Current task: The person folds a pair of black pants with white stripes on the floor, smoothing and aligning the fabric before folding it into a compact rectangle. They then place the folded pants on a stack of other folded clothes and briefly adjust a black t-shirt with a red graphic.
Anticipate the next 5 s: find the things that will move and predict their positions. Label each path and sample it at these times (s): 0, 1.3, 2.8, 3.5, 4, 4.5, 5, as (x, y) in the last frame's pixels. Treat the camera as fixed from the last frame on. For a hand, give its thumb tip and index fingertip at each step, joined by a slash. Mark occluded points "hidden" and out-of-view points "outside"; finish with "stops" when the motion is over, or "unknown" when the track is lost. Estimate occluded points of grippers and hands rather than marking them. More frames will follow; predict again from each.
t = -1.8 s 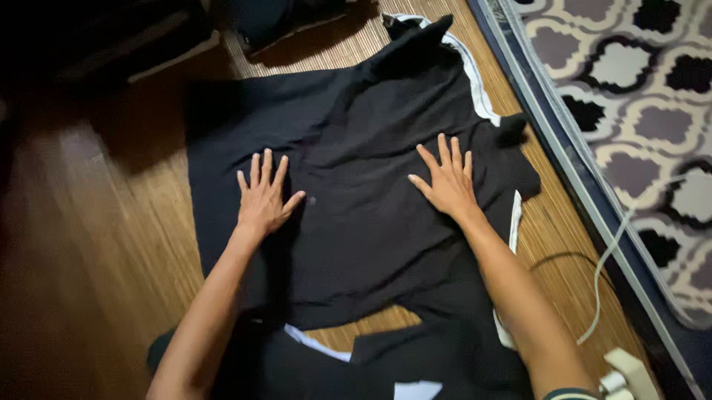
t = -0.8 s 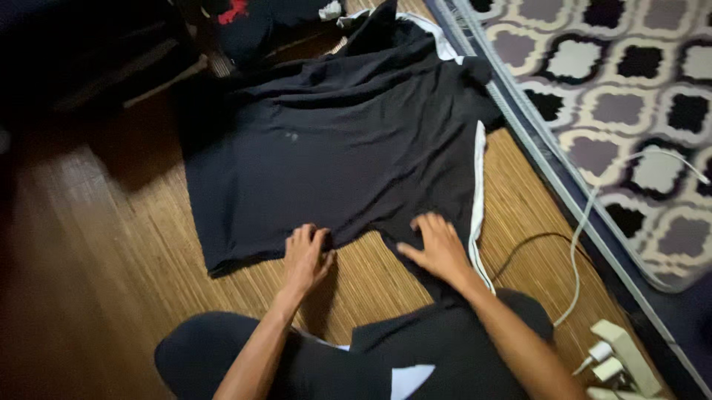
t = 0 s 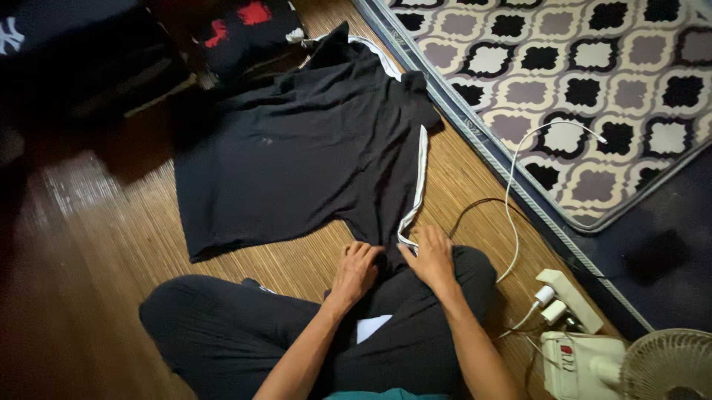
black garment with white stripes: (311, 156) (309, 159) (301, 167) (299, 132) (305, 135) (316, 159) (322, 165)
left hand: (375, 268)/(382, 249) (303, 246)/(315, 223) (197, 269)/(204, 274) (189, 182)/(176, 181) (197, 222)/(192, 231) (196, 251)/(192, 257) (193, 220)/(194, 226)
right hand: (397, 249)/(409, 233) (431, 268)/(420, 251) (467, 245)/(458, 233) (352, 93)/(357, 67) (421, 156)/(427, 155) (451, 186)/(455, 188) (445, 188)/(456, 192)

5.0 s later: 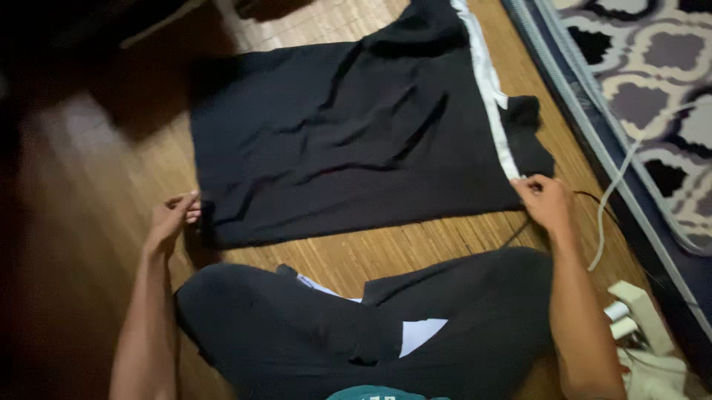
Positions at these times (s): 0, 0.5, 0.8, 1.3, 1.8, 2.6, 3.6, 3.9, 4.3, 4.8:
black garment with white stripes: (358, 136) (353, 129) (361, 127) (362, 131) (366, 140) (388, 154) (372, 144) (373, 143) (367, 147) (362, 149)
left hand: (195, 192)/(196, 196) (193, 182)/(192, 183) (193, 182)/(184, 181) (234, 201)/(220, 182) (434, 127)/(422, 93) (424, 208)/(441, 202) (393, 112)/(387, 106) (406, 145)/(413, 141) (404, 188)/(392, 183) (402, 162)/(395, 174)
right hand: (514, 182)/(524, 186) (509, 181)/(518, 184) (509, 182)/(519, 191) (507, 184)/(517, 188) (512, 181)/(523, 180) (500, 195)/(515, 168) (493, 96)/(486, 94) (503, 125)/(497, 131) (484, 171)/(493, 161) (485, 173)/(490, 171)

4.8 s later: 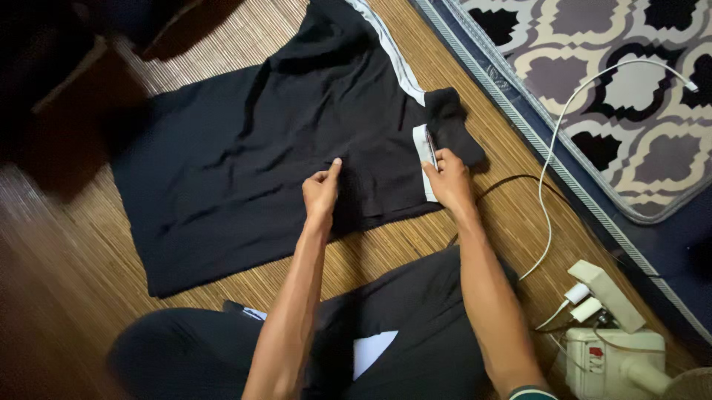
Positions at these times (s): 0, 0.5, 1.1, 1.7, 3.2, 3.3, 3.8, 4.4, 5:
black garment with white stripes: (295, 161) (292, 160) (291, 156) (293, 159) (280, 159) (279, 158) (277, 154) (281, 150) (273, 132)
left hand: (340, 166)/(339, 178) (340, 174)/(309, 158) (347, 197)/(318, 176) (381, 187)/(352, 149) (218, 143)/(188, 123) (239, 118)/(218, 95) (320, 40)/(315, 19) outside outside
right hand: (425, 163)/(432, 159) (420, 163)/(435, 158) (426, 168)/(440, 157) (375, 166)/(398, 127) (371, 90)/(380, 77) (369, 69)/(378, 54) (360, 25)/(364, 17) (325, 8)/outside outside

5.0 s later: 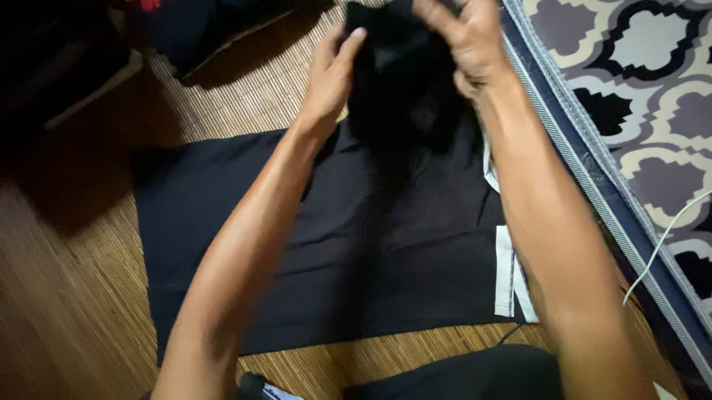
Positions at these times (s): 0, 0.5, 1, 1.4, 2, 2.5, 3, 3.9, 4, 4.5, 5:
black garment with white stripes: (334, 233) (329, 234) (330, 242) (354, 276) (359, 277) (349, 274) (362, 275) (373, 283) (376, 276) (366, 278) (369, 271)
left hand: (362, 36)/(364, 26) (167, 182)/(153, 149) (152, 203)/(147, 194) (196, 300)/(190, 280) (179, 250)/(172, 253) (154, 254)/(148, 258) (136, 243)/(135, 242) (283, 284)/(277, 268) (278, 280)/(275, 271) (235, 279)/(236, 263) (162, 292)/(167, 276)
right hand: (420, 12)/outside (447, 25)/(455, 16) (504, 73)/(511, 61) (465, 390)/(467, 366) (512, 189)/(522, 199) (528, 198)/(539, 201) (447, 251)/(473, 214) (441, 251)/(464, 220) (411, 264)/(432, 235) (365, 253)/(353, 244) (371, 256)/(359, 243)

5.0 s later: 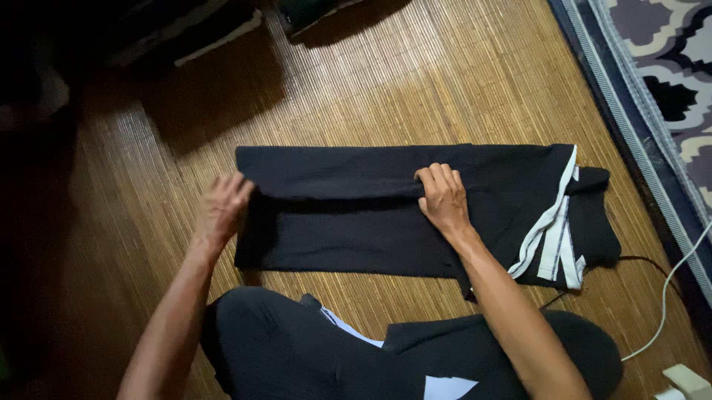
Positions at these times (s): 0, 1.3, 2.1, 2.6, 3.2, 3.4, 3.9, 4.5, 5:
black garment with white stripes: (417, 211) (428, 212) (423, 211) (415, 212) (418, 222) (435, 228) (444, 235) (436, 228) (432, 223)
left hand: (242, 192)/(248, 180) (346, 197)/(333, 166) (282, 193)/(278, 172) (242, 137)/(230, 137) (352, 207)/(336, 164) (414, 252)/(413, 230) (485, 301)/(498, 285) (460, 284)/(443, 272) (440, 282)/(443, 283)
right hand: (426, 193)/(420, 177) (412, 186)/(407, 171) (395, 197)/(407, 176) (495, 146)/(508, 143) (446, 215)/(467, 181) (528, 256)/(542, 247) (544, 273)/(545, 274) (529, 274)/(551, 261) (541, 279)/(574, 264)

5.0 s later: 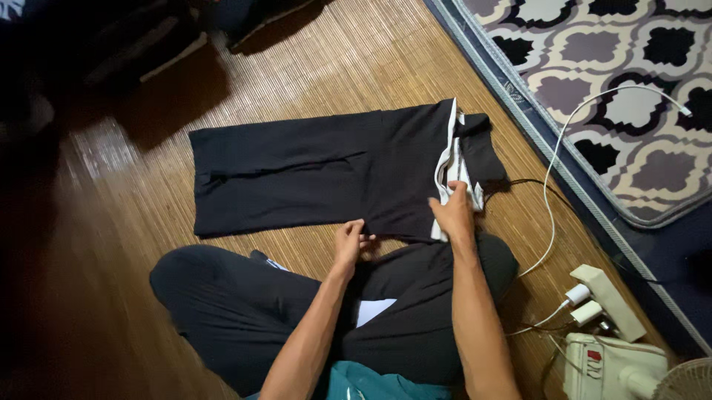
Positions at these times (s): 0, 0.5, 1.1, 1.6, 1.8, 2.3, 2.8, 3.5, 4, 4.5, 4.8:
black garment with white stripes: (343, 172) (338, 173) (349, 159) (338, 169) (339, 172) (333, 173) (336, 173) (337, 169) (338, 155) stops
left hand: (360, 221)/(365, 224) (367, 225)/(363, 225) (367, 223)/(365, 224) (365, 229)/(359, 226) (364, 230)/(362, 229) (362, 228)/(360, 234) (367, 226)/(366, 232) (357, 170)/(365, 184) (365, 168)/(354, 161) (393, 168)/(382, 139) (357, 166)/(346, 136)
right hand: (432, 199)/(455, 182) (421, 166)/(429, 147) (425, 128)/(447, 106) (478, 202)/(483, 197) (473, 199)/(475, 201) (473, 196)/(481, 192) (436, 214)/(458, 220) (463, 160)/(464, 160) (437, 158)/(452, 153) (410, 158)/(428, 132) (413, 158)/(429, 135)

